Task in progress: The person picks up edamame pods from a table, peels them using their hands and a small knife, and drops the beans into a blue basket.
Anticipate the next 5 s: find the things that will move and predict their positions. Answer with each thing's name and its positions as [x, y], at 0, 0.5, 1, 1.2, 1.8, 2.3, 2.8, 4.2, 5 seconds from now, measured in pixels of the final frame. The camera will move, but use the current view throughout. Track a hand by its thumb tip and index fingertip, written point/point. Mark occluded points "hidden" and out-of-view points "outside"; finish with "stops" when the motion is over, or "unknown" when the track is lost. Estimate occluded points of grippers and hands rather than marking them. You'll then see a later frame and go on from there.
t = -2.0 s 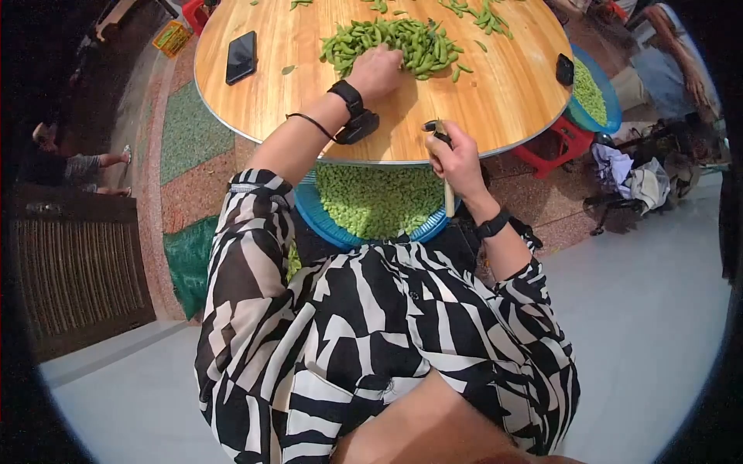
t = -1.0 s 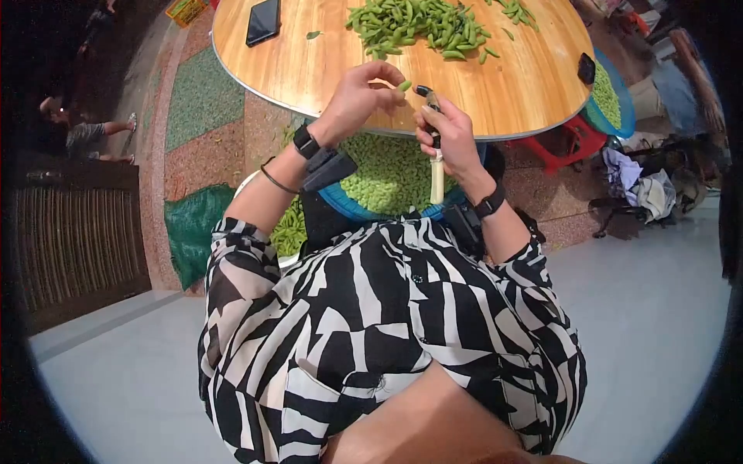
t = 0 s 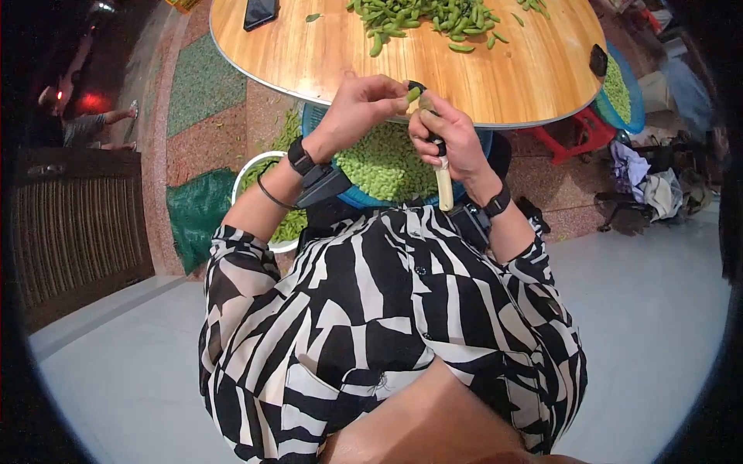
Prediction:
green edamame pod: [412, 95] [412, 97] [417, 99] [418, 107] [422, 112] [418, 113] [420, 120] [420, 125] [411, 127]
left hand: [403, 102]/[406, 97] [399, 101]/[404, 99] [406, 110]/[409, 99] [411, 114]/[414, 108] [413, 111]/[416, 123] [410, 124]/[407, 129] [409, 127]/[410, 144] [400, 141]/[403, 133] [390, 147]/[392, 139]
right hand: [425, 112]/[410, 94] [423, 116]/[408, 93] [432, 110]/[421, 104] [427, 104]/[421, 107] [430, 111]/[428, 114] [421, 117]/[420, 119] [424, 124]/[421, 123] [424, 126]/[420, 131] [418, 129]/[412, 129]

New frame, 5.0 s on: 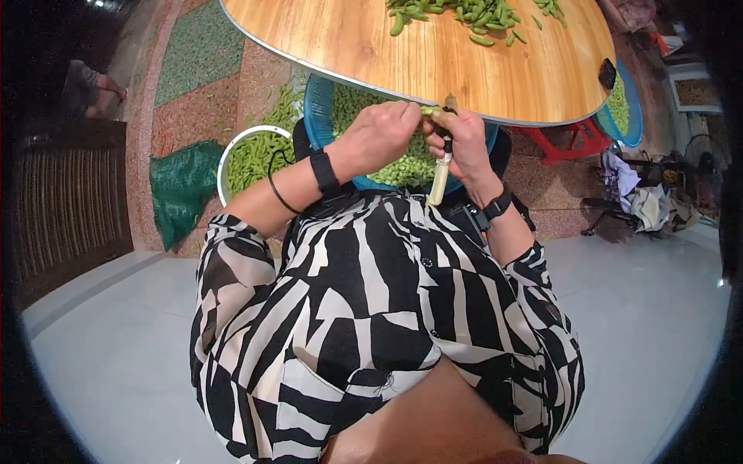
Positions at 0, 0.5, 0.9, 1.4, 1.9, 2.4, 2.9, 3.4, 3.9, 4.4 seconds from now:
small knife with cream handle: [446, 154] [447, 154] [444, 162] [446, 163] [443, 159] [439, 172] [457, 145] [454, 149] stops
green edamame pod: [430, 111] [426, 119] [421, 126] [422, 139] hidden hidden hidden hidden hidden hidden
green edamame pod: hidden hidden hidden hidden [398, 24] [407, 22] [441, 83] [436, 78] [437, 79] [441, 82]
left hand: [405, 130]/[409, 121] [417, 129]/[406, 141] [415, 126]/[412, 145] [417, 145]/[415, 136] [284, 137]/[287, 133] [401, 22]/[411, 15] [435, 75]/[429, 83] [422, 82]/[425, 86] [422, 82]/[426, 84] [432, 94]/[429, 82]
right hand: [436, 115]/[429, 114] [433, 125]/[428, 122] [424, 131]/[421, 134] [426, 127]/[425, 133] [425, 118]/[417, 120] [433, 124]/[416, 129] [454, 101]/[439, 86] [453, 100]/[431, 94] [454, 95]/[435, 87] [459, 97]/[439, 88]

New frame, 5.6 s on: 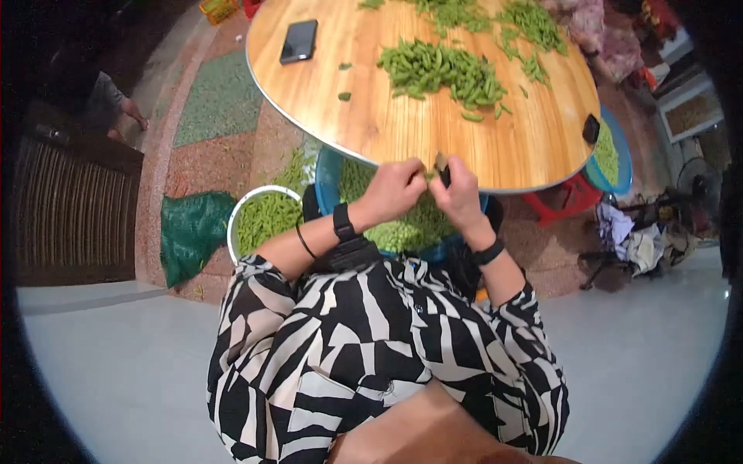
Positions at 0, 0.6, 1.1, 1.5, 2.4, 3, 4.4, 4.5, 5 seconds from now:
small knife with cream handle: [447, 186] [446, 200] [461, 187] [458, 206] [465, 215] [463, 204] [446, 218] [445, 221] [436, 219]
green edamame pod: [428, 175] [430, 191] hidden hidden hidden hidden hidden hidden hidden
green edamame pod: hidden hidden hidden hidden hidden [443, 108] [429, 150] [429, 153] [419, 155]
left hand: [421, 174]/[420, 175] [414, 206]/[424, 192] [384, 111]/[386, 108] [336, 120]/[337, 113] [486, 91]/[485, 88] [443, 118]/[439, 119] [412, 148]/[419, 157] [410, 150]/[419, 160] [408, 165]/[404, 157]
right hand: [434, 172]/[444, 168] [436, 197]/[442, 184] [442, 183]/[441, 173] [441, 184]/[438, 176] [466, 179]/[453, 179] [469, 158]/[455, 151] [446, 169]/[430, 161] [447, 171]/[430, 162] [432, 168]/[420, 164]

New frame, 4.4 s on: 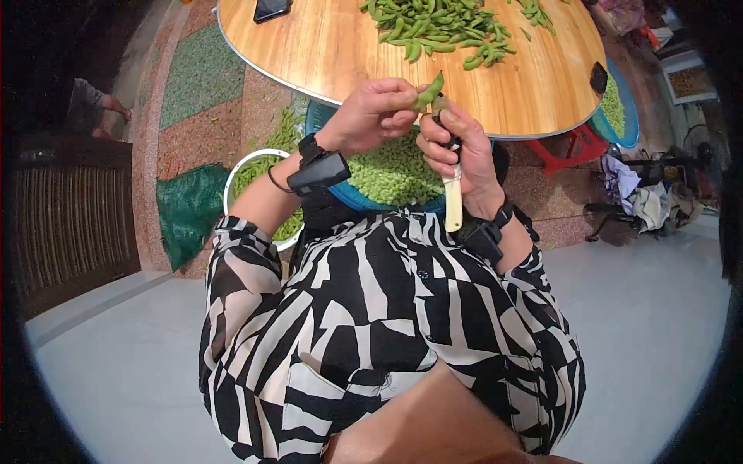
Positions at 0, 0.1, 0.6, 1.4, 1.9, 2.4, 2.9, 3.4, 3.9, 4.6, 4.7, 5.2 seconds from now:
small knife with cream handle: [453, 168] [452, 172] [442, 170] [448, 145] [452, 158] [455, 158] [453, 176] [450, 170] [450, 176] [451, 151] [452, 153] [446, 149]
green edamame pod: [428, 93] [428, 96] [417, 99] [419, 104] [425, 123] [424, 130] [424, 118] [423, 115] [424, 114] [421, 121] [421, 124] hidden
left hand: [408, 91]/[417, 101] [407, 94]/[418, 105] [405, 111]/[400, 102] [410, 106]/[409, 119] [419, 137]/[420, 144] [422, 140]/[421, 138] [418, 124]/[424, 123] [417, 117]/[422, 116] [417, 125]/[419, 108] [414, 124]/[410, 126] [414, 130]/[411, 130] [343, 163]/[343, 154]
right hand: [450, 112]/[431, 104] [451, 115]/[430, 105] [433, 113]/[418, 109] [424, 114]/[429, 107] [423, 134]/[427, 122] [424, 127]/[434, 130] [442, 131]/[429, 129] [438, 126]/[423, 112] [441, 123]/[426, 117] [425, 128]/[434, 119] [423, 134]/[431, 124] [426, 138]/[435, 134]

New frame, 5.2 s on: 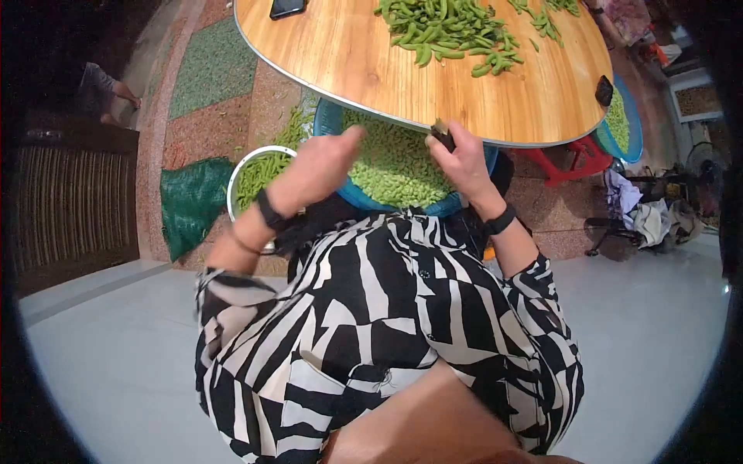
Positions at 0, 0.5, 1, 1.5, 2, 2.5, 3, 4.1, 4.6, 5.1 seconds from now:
small knife with cream handle: [450, 151] [468, 173] [464, 159] [457, 164] [457, 169] [454, 164] [465, 137] [456, 152] [456, 163] [458, 171]
green edamame pod: hidden hidden [441, 82] [433, 95] [433, 97] [438, 90] [441, 113] [424, 124] [423, 110] [431, 111]
left hand: [350, 159]/[349, 151] [430, 60]/[425, 57] [429, 90]/[420, 81] [426, 109]/[424, 108] [420, 105]/[416, 109] [427, 96]/[429, 110] [429, 127]/[426, 122] [419, 123]/[424, 118] [423, 114]/[427, 119] [422, 113]/[425, 119]
right hand: [432, 139]/[440, 136] [468, 127]/[456, 134] [465, 112]/[455, 112] [451, 115]/[432, 100] [452, 114]/[431, 103] [456, 114]/[439, 105] [442, 121]/[453, 108] [431, 129]/[433, 123] [444, 121]/[432, 111] [444, 128]/[427, 107]

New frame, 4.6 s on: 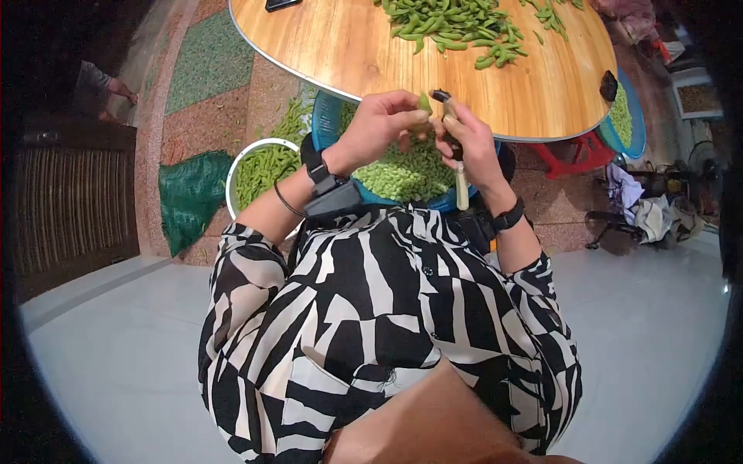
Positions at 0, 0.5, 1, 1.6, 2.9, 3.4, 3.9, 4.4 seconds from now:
small knife with cream handle: [459, 160] [461, 168] [460, 169] [465, 170] [495, 153] [468, 157] [465, 159] [473, 165]
green edamame pod: [425, 106] [434, 106] [433, 112] [410, 148] hidden hidden hidden hidden
green edamame pod: hidden hidden hidden hidden [482, 78] [449, 88] [442, 90] [451, 96]
left hand: [425, 109]/[429, 115] [424, 108]/[427, 114] [422, 107]/[423, 114] [405, 150]/[409, 150] [470, 85]/[468, 77] [441, 96]/[441, 88] [439, 100]/[440, 92] [440, 104]/[438, 101]
right hand: [447, 116]/[435, 105] [447, 125]/[430, 102] [447, 131]/[430, 112] [445, 138]/[443, 131] [506, 105]/[494, 102] [469, 106]/[450, 91] [459, 111]/[443, 91] [468, 108]/[448, 89]

